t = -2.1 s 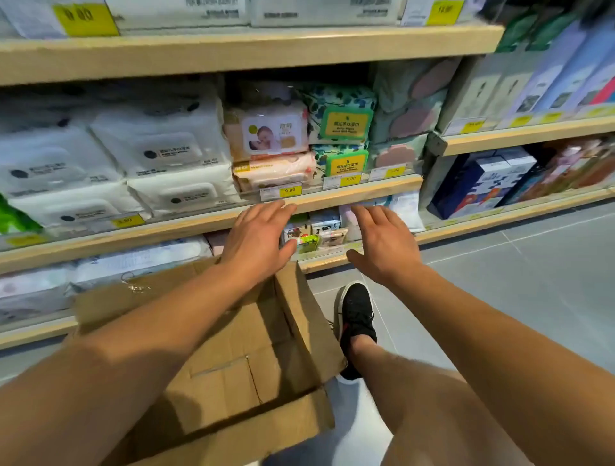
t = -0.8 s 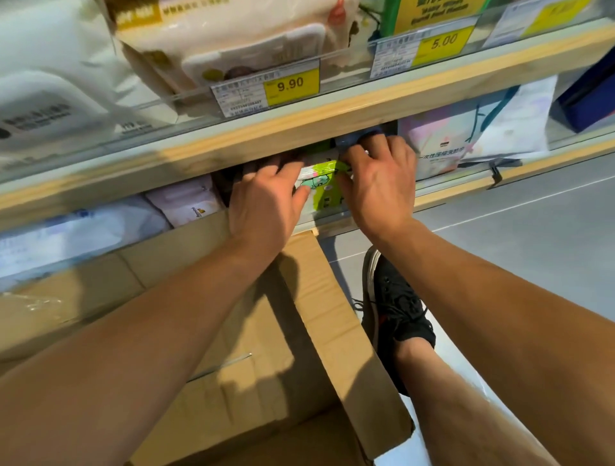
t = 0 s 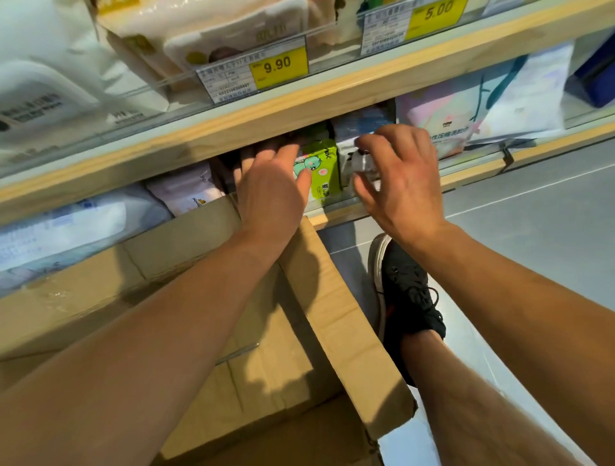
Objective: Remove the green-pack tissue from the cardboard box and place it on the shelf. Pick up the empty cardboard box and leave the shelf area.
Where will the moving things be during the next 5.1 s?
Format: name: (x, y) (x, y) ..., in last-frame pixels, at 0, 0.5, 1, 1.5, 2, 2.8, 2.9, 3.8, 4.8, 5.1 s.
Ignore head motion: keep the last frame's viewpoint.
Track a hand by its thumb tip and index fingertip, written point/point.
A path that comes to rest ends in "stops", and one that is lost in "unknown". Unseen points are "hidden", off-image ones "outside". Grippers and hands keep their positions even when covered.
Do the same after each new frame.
white cartoon-print tissue pack: (357, 165) (363, 164) (361, 160) (365, 150) (368, 148) (366, 154) stops
open brown cardboard box: (216, 360) (216, 360) (216, 360) (216, 360) (216, 360) (216, 360) (216, 360) (216, 347) (238, 368) (234, 368)
left hand: (305, 167)/(292, 149) (347, 146)/(340, 145) (341, 218)/(329, 161) (342, 215)/(318, 157) (332, 200)/(321, 155) (209, 389)/(206, 307) (172, 459)/(170, 373) outside (35, 465)/outside (30, 457)/outside
right hand: (360, 170)/(366, 138) (381, 155)/(383, 129) (365, 208)/(367, 147) (338, 214)/(358, 137) (342, 208)/(357, 135) (320, 391)/(306, 319) (286, 460)/(276, 381) outside (286, 410)/(306, 337) (281, 389)/(283, 324)

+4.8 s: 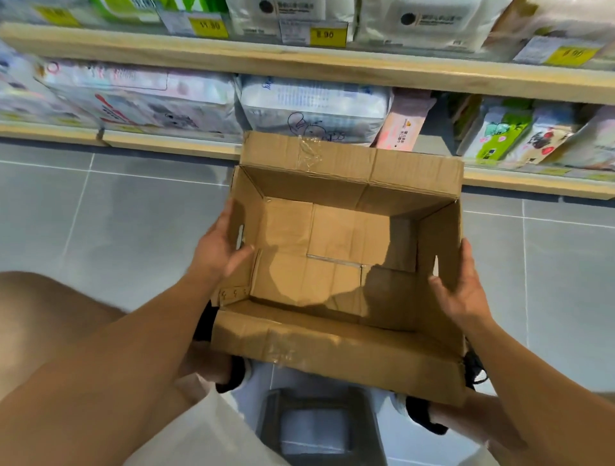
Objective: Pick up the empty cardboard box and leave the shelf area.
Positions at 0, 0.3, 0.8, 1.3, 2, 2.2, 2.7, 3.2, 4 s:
open brown cardboard box: (338, 261) (337, 260) (333, 250) (404, 204) hidden hidden hidden hidden hidden
left hand: (256, 244)/(230, 195) (252, 238)/(226, 189) (120, 177)/(90, 71) unknown
right hand: (429, 277)/(464, 238) (430, 263)/(458, 223) (600, 228)/outside unknown

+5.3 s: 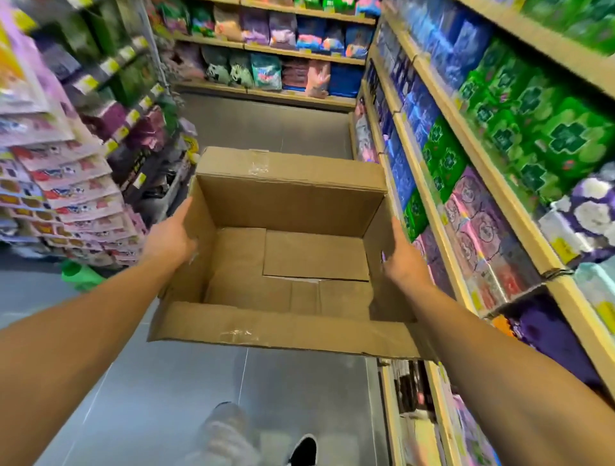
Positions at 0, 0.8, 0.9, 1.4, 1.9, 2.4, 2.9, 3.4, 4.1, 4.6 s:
open brown cardboard box: (290, 258) (292, 117) (298, 110) (312, 73) (312, 47) (328, 31) (327, 28) (327, 28) (328, 63) (324, 95)
left hand: (193, 237)/(189, 193) (238, 102)/(238, 75) (247, 96)/(248, 71) (268, 61)/(266, 43) (277, 35)/(276, 20) (297, 22)/(298, 7) (299, 21)/(299, 9) (301, 22)/(301, 14) (305, 60)/(303, 55) (303, 92)/(302, 88)
right hand: (386, 259)/(397, 214) (351, 124)/(357, 100) (354, 115)/(360, 93) (357, 76)/(359, 56) (351, 53)/(354, 35) (361, 37)/(364, 21) (356, 31)/(358, 18) (350, 30)/(353, 21) (347, 67)/(347, 58) (342, 98)/(343, 93)

